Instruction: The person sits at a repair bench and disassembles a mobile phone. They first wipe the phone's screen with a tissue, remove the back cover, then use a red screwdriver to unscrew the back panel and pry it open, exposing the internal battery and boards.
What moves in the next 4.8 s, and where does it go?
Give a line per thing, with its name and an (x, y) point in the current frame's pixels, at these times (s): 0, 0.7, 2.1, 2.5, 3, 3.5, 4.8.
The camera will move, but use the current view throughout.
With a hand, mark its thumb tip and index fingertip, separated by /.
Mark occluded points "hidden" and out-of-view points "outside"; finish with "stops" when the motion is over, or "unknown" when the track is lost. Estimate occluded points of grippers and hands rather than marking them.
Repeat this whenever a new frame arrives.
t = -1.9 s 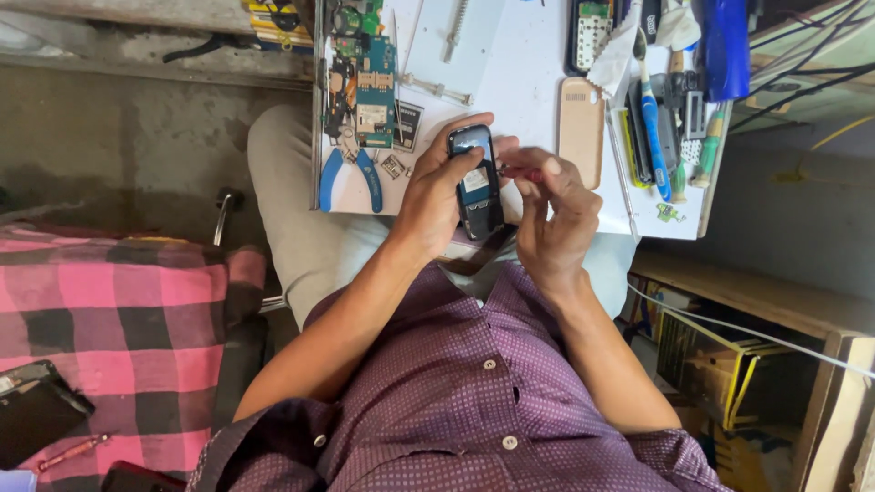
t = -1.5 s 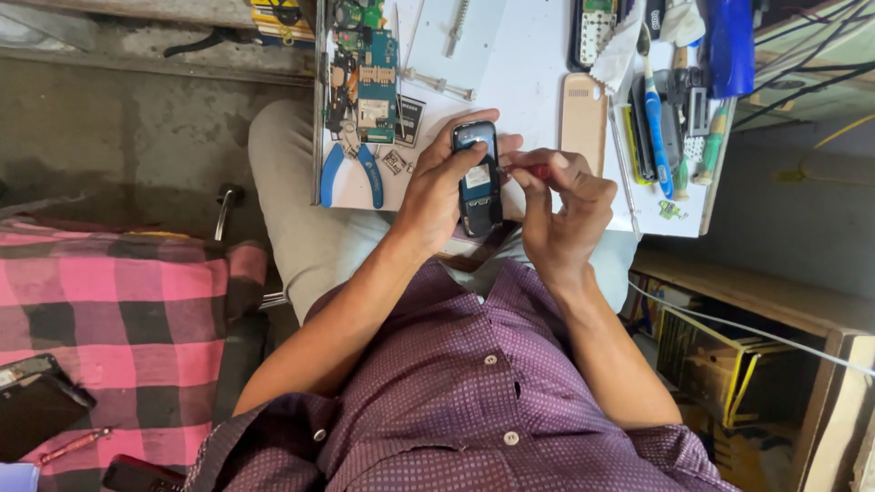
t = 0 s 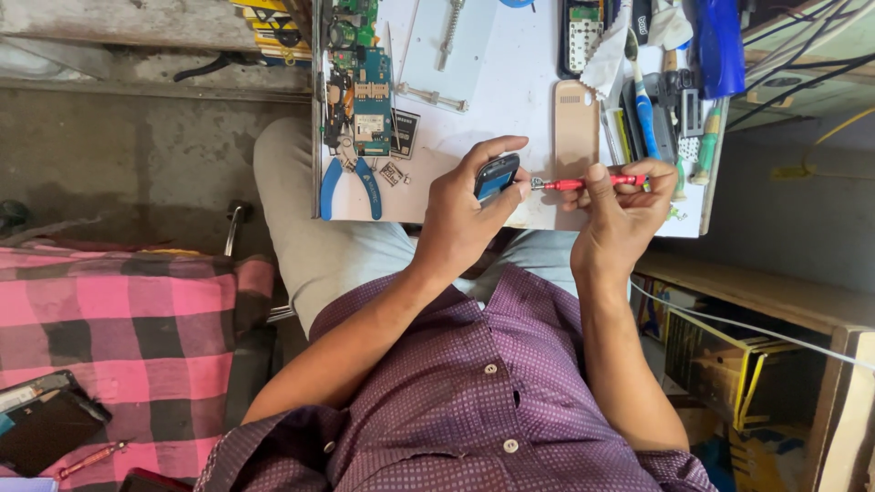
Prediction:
small black phone with exposed blue interior: (496, 178) (492, 186) (461, 207) (463, 208) (462, 207) (471, 202) (488, 199)
red precision screwdriver: (585, 183) (579, 190) (568, 197) (572, 194) (574, 192) (587, 190) (527, 197)
left hand: (525, 186)/(522, 142) (515, 184)/(507, 143) (490, 184)/(476, 135) (491, 185)/(478, 139) (482, 172)/(475, 137) (443, 139)/(491, 124) (472, 134)/(522, 121)
right hand: (596, 164)/(630, 172) (580, 178)/(625, 181) (571, 201)/(597, 193) (576, 194)/(601, 185) (581, 191)/(606, 182) (582, 196)/(626, 174) (520, 202)/(562, 185)

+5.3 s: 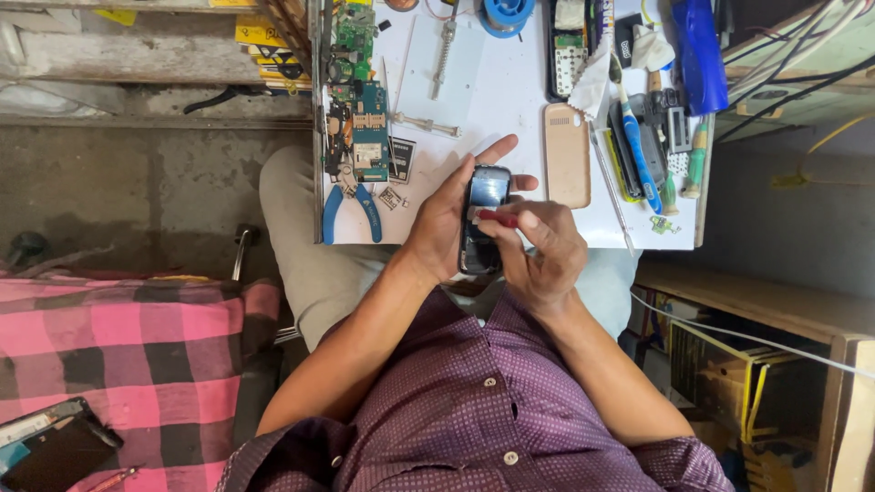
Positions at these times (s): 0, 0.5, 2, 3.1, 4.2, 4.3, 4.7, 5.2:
red precision screwdriver: (500, 217) (497, 218) (489, 212) (483, 209) (496, 208) (496, 212) (526, 197) (590, 179)
left hand: (464, 161)/(512, 145) (463, 157)/(512, 141) (462, 160)/(509, 142) (458, 160)/(506, 143) (457, 161)/(506, 143) (456, 157)/(509, 140) (463, 159)/(510, 140) (499, 187)/(502, 148)
right hand: (496, 216)/(523, 205) (498, 218)/(521, 203) (486, 210)/(512, 188) (492, 211)/(503, 187) (492, 210)/(523, 193) (492, 215)/(525, 202) (516, 203)/(566, 181) (594, 178)/(645, 158)

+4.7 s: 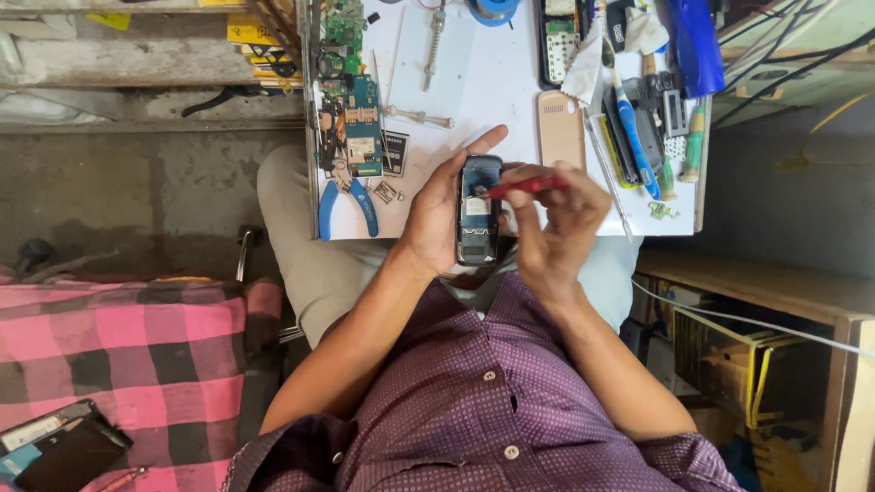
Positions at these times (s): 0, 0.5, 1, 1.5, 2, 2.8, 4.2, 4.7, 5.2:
red precision screwdriver: (522, 186) (587, 166) (587, 170) (587, 175) (581, 192) (517, 212) (510, 170) (527, 149) (510, 160)
left hand: (458, 151)/(505, 130) (495, 178)/(498, 138) (506, 186)/(502, 142) (508, 186)/(499, 142) (440, 148)/(495, 132) (445, 152)/(496, 130) (456, 149)/(502, 114) (475, 137)/(517, 114) (477, 135)/(514, 141)
right hand: (513, 193)/(561, 168) (591, 165)/(642, 143) (586, 170)/(637, 151) (582, 176)/(639, 159) (579, 192)/(636, 174) (513, 221)/(551, 199) (500, 178)/(545, 136) (518, 162)/(565, 124) (515, 163)/(541, 135)

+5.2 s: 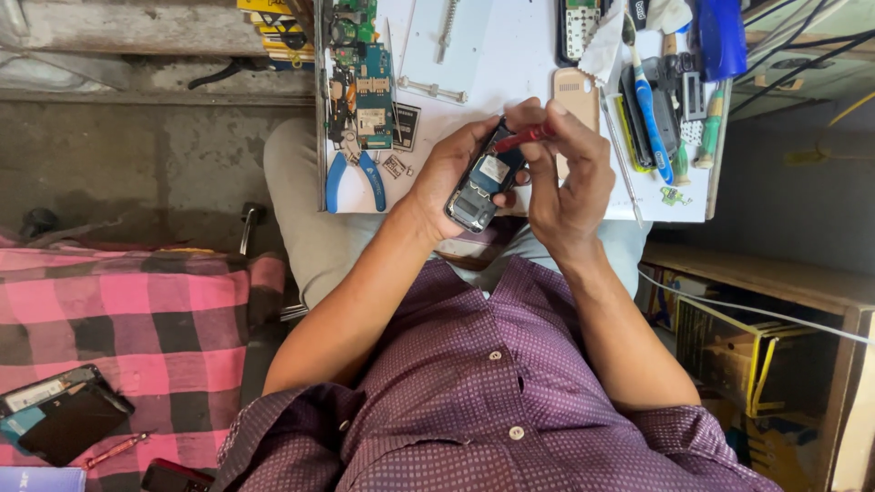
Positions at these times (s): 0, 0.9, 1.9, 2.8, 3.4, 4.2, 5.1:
small black phone with exposed blue interior: (488, 175) (490, 177) (489, 179) (486, 175) (465, 183) (356, 134) (372, 28)
red precision screwdriver: (522, 138) (524, 140) (523, 157) (522, 150) (664, 137) (619, 135) (632, 122)
left hand: (489, 113)/(526, 121) (488, 123)/(532, 106) (485, 129)/(527, 109) (484, 120)/(529, 98) (470, 138)/(495, 125) (347, 97)/(357, 96) (394, 53)/outside
right hand: (527, 142)/(556, 111) (521, 150)/(561, 119) (518, 161)/(564, 129) (516, 161)/(562, 127) (651, 135)/(687, 127) (604, 148)/(611, 142) (622, 138)/(638, 152)

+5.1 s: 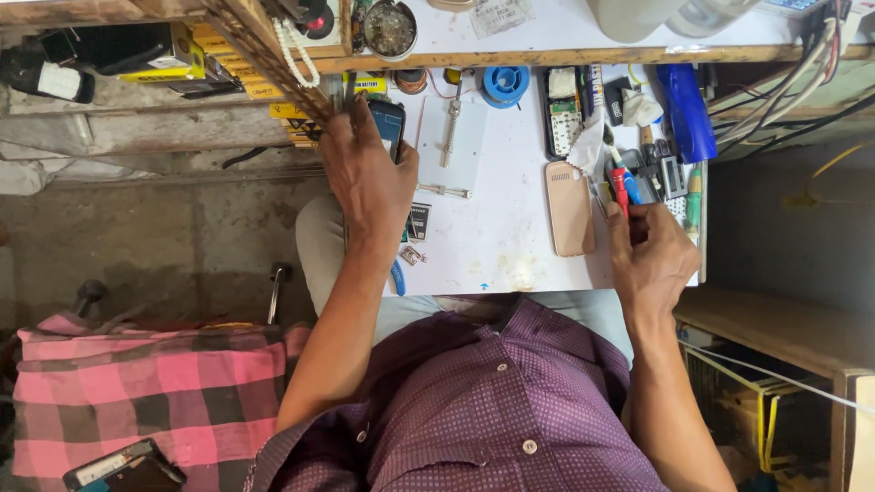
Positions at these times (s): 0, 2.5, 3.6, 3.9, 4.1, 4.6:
small black phone with exposed blue interior: (384, 133) hidden (374, 149) stops
red precision screwdriver: (621, 195) (598, 221) stops
right hand: (614, 207)/(630, 218) (590, 277)/(600, 261) (531, 235)/(529, 199) (532, 238)/(526, 206) (534, 238)/(527, 208) (544, 241)/(541, 205)

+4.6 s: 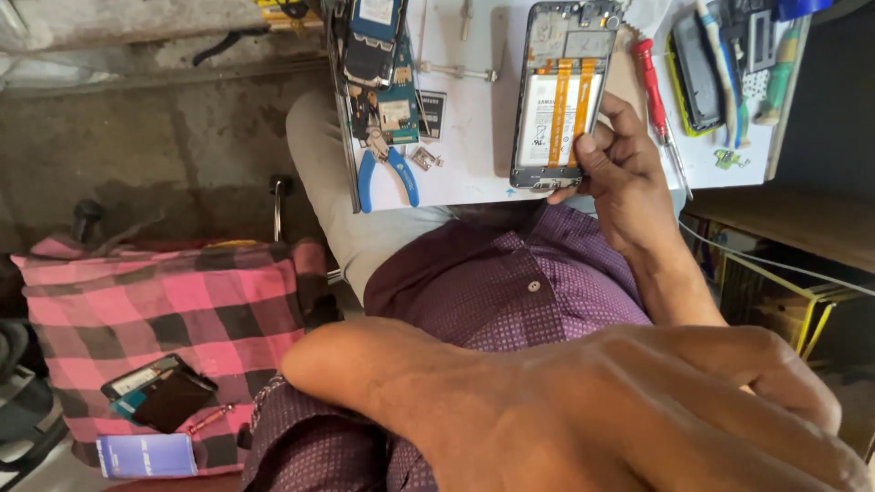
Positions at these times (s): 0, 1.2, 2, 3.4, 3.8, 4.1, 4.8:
red precision screwdriver: (658, 107) (662, 78) (726, 83) (678, 91) (761, 92) (743, 113) (619, 165)
opened smartphone with white battery and orange ribbon cables: (562, 96) (482, 138) (507, 112) (508, 113) (508, 114) (510, 110) (510, 99)
left hand: outside (476, 152)/(479, 130) (500, 130)/(506, 99) (501, 131)/(506, 98) (500, 132)/(505, 100) (509, 135)/(507, 99) (511, 133)/(502, 92)
right hand: (581, 136)/(578, 91) (632, 113)/(646, 78) (705, 97)/(720, 52) (655, 118)/(679, 80) (730, 95)/(741, 89) (717, 120)/(732, 124) (610, 180)/(644, 162)

